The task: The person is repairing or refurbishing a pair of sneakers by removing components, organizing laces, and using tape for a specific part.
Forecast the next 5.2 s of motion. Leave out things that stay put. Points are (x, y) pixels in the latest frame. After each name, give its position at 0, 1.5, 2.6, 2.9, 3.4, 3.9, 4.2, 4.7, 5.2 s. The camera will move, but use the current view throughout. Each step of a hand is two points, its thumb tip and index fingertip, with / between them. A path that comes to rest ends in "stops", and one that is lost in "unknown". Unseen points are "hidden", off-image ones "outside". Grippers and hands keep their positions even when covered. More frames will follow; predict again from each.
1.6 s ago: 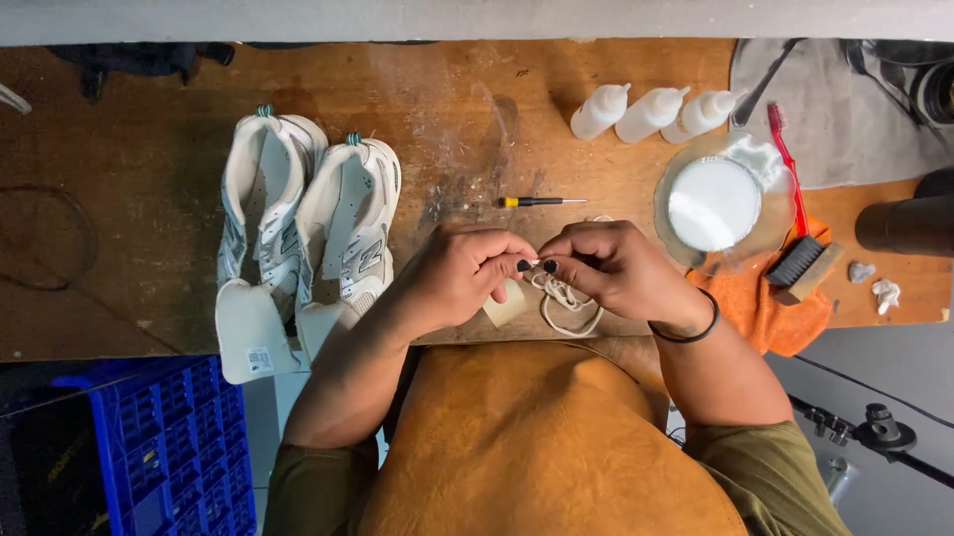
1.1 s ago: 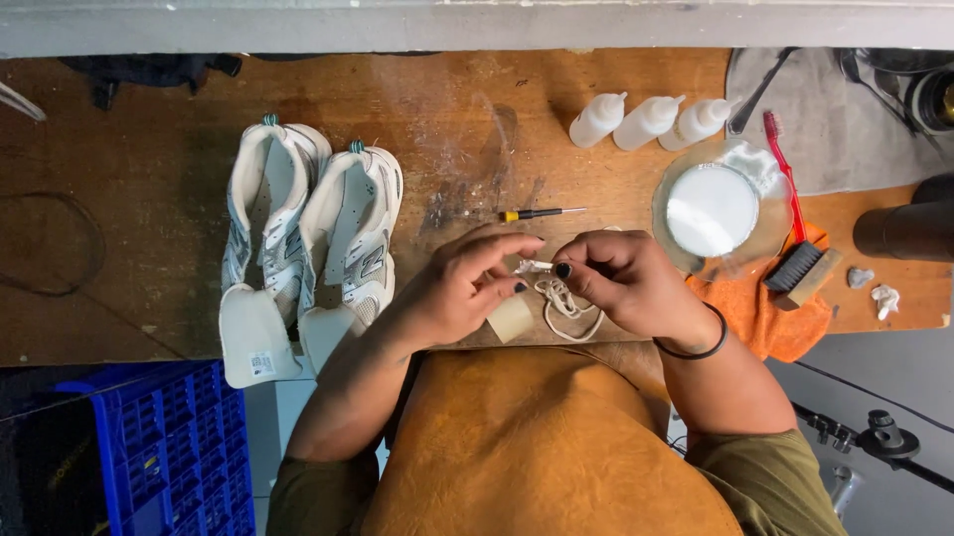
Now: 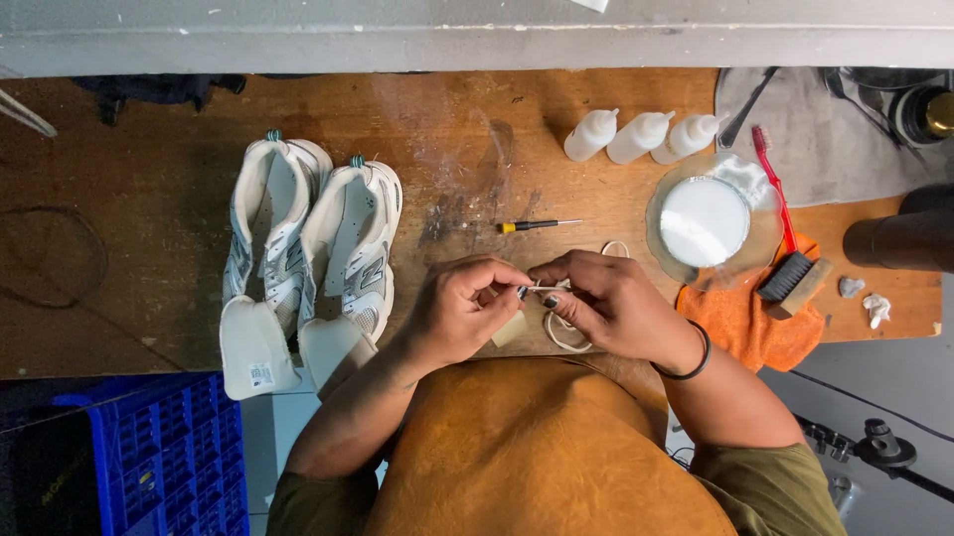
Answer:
long cream shoelace: (563, 310) (564, 292) (563, 289) (561, 287) (561, 285) (561, 283) (564, 276) (562, 289) (559, 301)
left hand: (517, 290)/(525, 280) (516, 290)/(528, 291) (514, 297)/(520, 297) (515, 297)/(518, 296) (517, 302)/(520, 303) (519, 297)/(524, 299) stops
right hand: (546, 293)/(548, 291) (536, 303)/(537, 314) (536, 304)/(537, 303) (536, 305)/(541, 305) (531, 307)/(534, 308) (531, 307)/(539, 308) (531, 303)/(537, 304) stops

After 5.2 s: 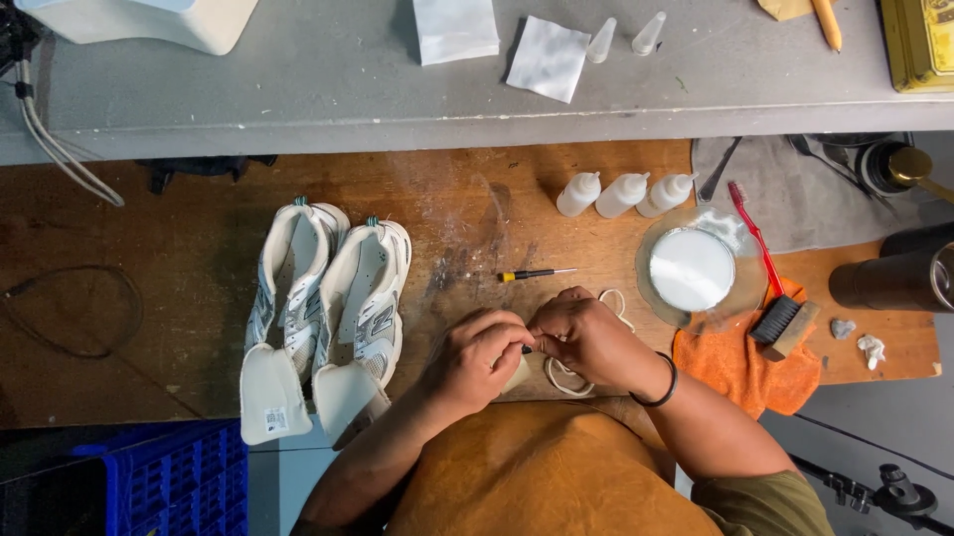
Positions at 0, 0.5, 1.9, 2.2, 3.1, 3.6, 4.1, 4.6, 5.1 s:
long cream shoelace: (555, 342) (555, 340) (454, 350) (483, 308) (319, 385) (511, 277) (471, 256) (458, 252) (458, 257)
roll of clear packing tape: (516, 374) (516, 374) (516, 374) (516, 374) (516, 374) (516, 374) (516, 374) (516, 374) (504, 350)
right hand: (524, 346)/(533, 345) (516, 345)/(522, 340) (557, 285)/(554, 297) (507, 336)/(505, 334) (639, 328)/(631, 334) (608, 280)/(573, 300) (601, 242)/(571, 250) (527, 379)/(507, 323) (538, 368)/(522, 318)

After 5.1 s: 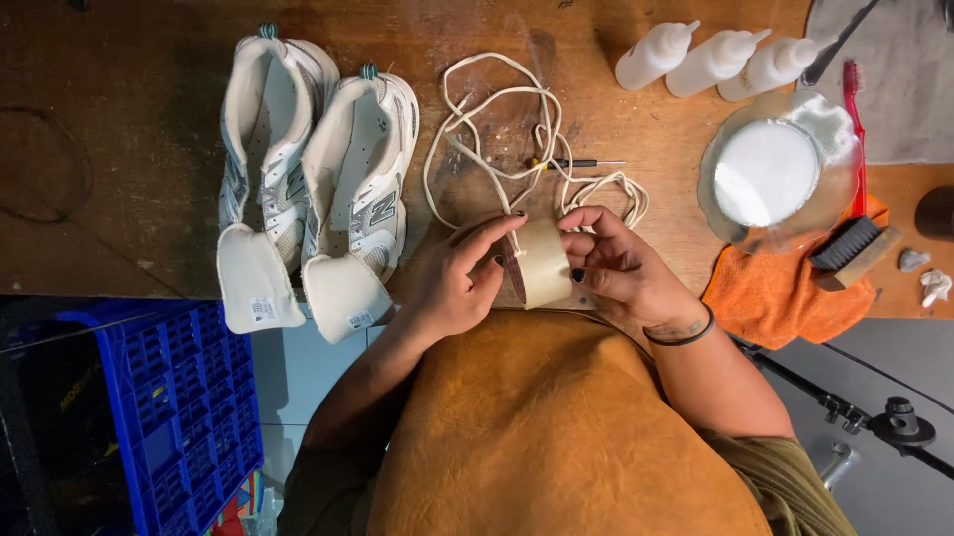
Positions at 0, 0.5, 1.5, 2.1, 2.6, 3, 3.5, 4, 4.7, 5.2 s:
roll of clear packing tape: (538, 262) (550, 242) (546, 239) (541, 246) (569, 268) (572, 271) (548, 288) (552, 296) stops
left hand: (495, 252)/(525, 210) (511, 268)/(525, 240) (548, 285)/(552, 256) (525, 266)/(520, 209) (467, 241)/(474, 225) (494, 221)/(498, 220) (540, 245)/(550, 242) (540, 252)/(547, 243) (540, 270)/(542, 268) (535, 268)/(539, 264)
right hand: (573, 285)/(562, 224) (580, 293)/(583, 238) (612, 277)/(596, 195) (569, 305)/(563, 255) (583, 288)/(586, 252) (593, 280)/(593, 251) (568, 282)/(568, 261) (568, 266)/(571, 262) (563, 272)/(565, 266) (563, 274)/(564, 267)

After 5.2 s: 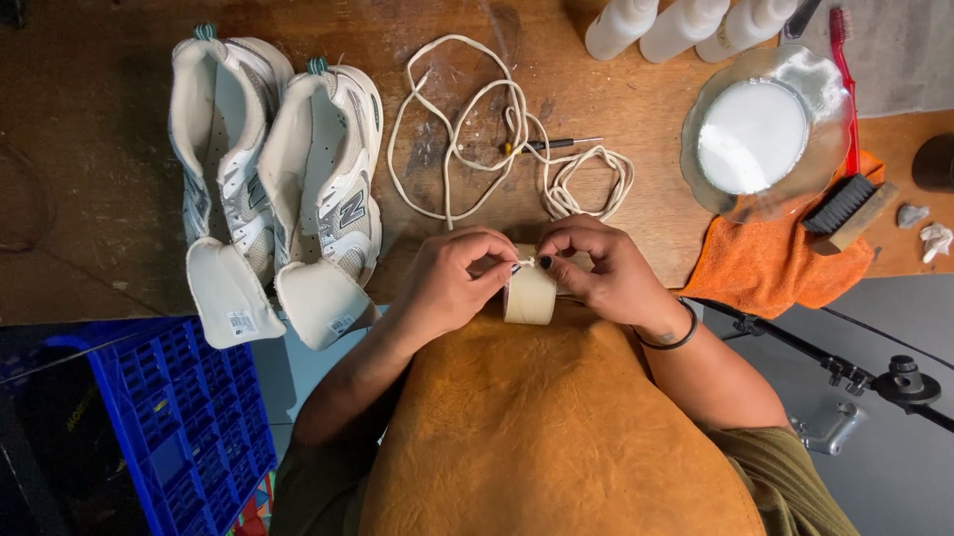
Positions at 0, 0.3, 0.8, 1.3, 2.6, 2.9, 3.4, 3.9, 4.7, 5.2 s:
long cream shoelace: (464, 131) (465, 129) (463, 129) (464, 130) (450, 147) (450, 145) (453, 142) (441, 146) stops
left hand: (511, 261)/(515, 257) (514, 262)/(514, 255) (514, 265)/(510, 250) (517, 266)/(511, 251) (515, 279)/(518, 242) (514, 285)/(510, 224) (507, 251)/(514, 241) (505, 252)/(503, 249) (501, 256)/(509, 246) (509, 248)/(509, 238)
right hand: (541, 265)/(542, 258) (544, 263)/(544, 256) (541, 269)/(525, 255) (529, 267)/(529, 258) (533, 244)/(538, 252) (532, 232)/(529, 233) (530, 248)/(530, 243) (533, 250)/(517, 246) (534, 247)/(523, 240) (531, 253)/(517, 246)

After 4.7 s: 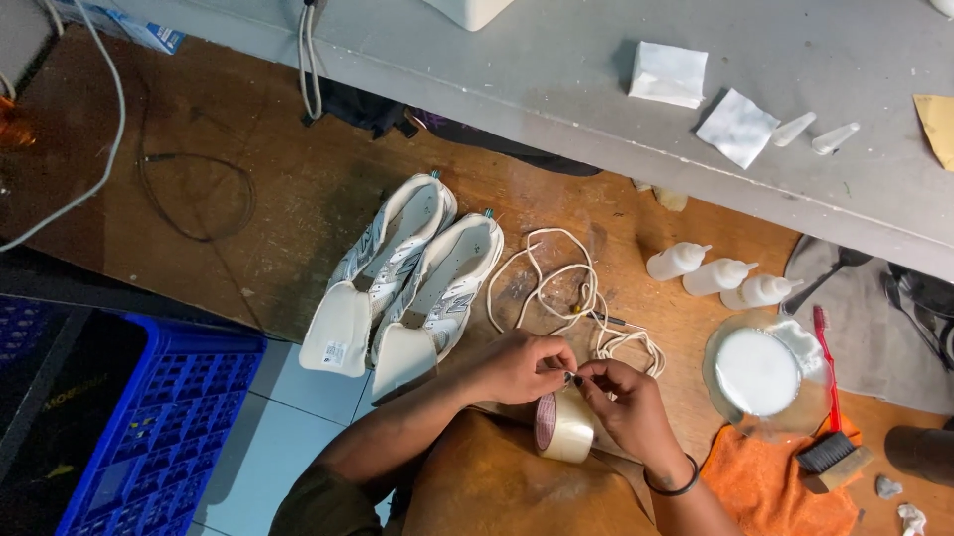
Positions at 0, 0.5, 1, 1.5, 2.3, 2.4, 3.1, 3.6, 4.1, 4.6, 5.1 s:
left hand: (564, 374)/(570, 369) (564, 375)/(566, 369) (561, 377)/(562, 373) (560, 377)/(565, 375) (568, 378)/(565, 376) (567, 378)/(565, 377) (557, 375)/(551, 380) (561, 376)/(555, 383) (570, 381)/(568, 374) (569, 382)/(567, 381) (566, 381)/(563, 381)

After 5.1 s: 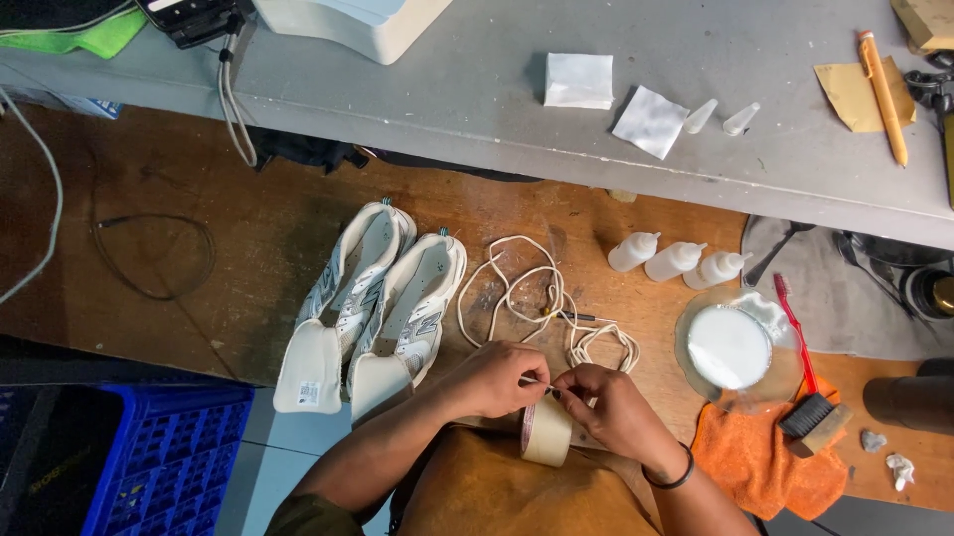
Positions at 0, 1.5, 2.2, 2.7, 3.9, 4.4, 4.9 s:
small black and yellow screwdriver: (577, 316) (577, 316) (577, 316) (577, 316) (584, 319) (646, 317) (580, 423)
right hand: (561, 394)/(555, 393) (568, 395)/(559, 392) (571, 391)/(555, 389) (570, 391)/(563, 398) (606, 328)/(595, 314) (662, 321)/(655, 319) (551, 410)/(560, 409)

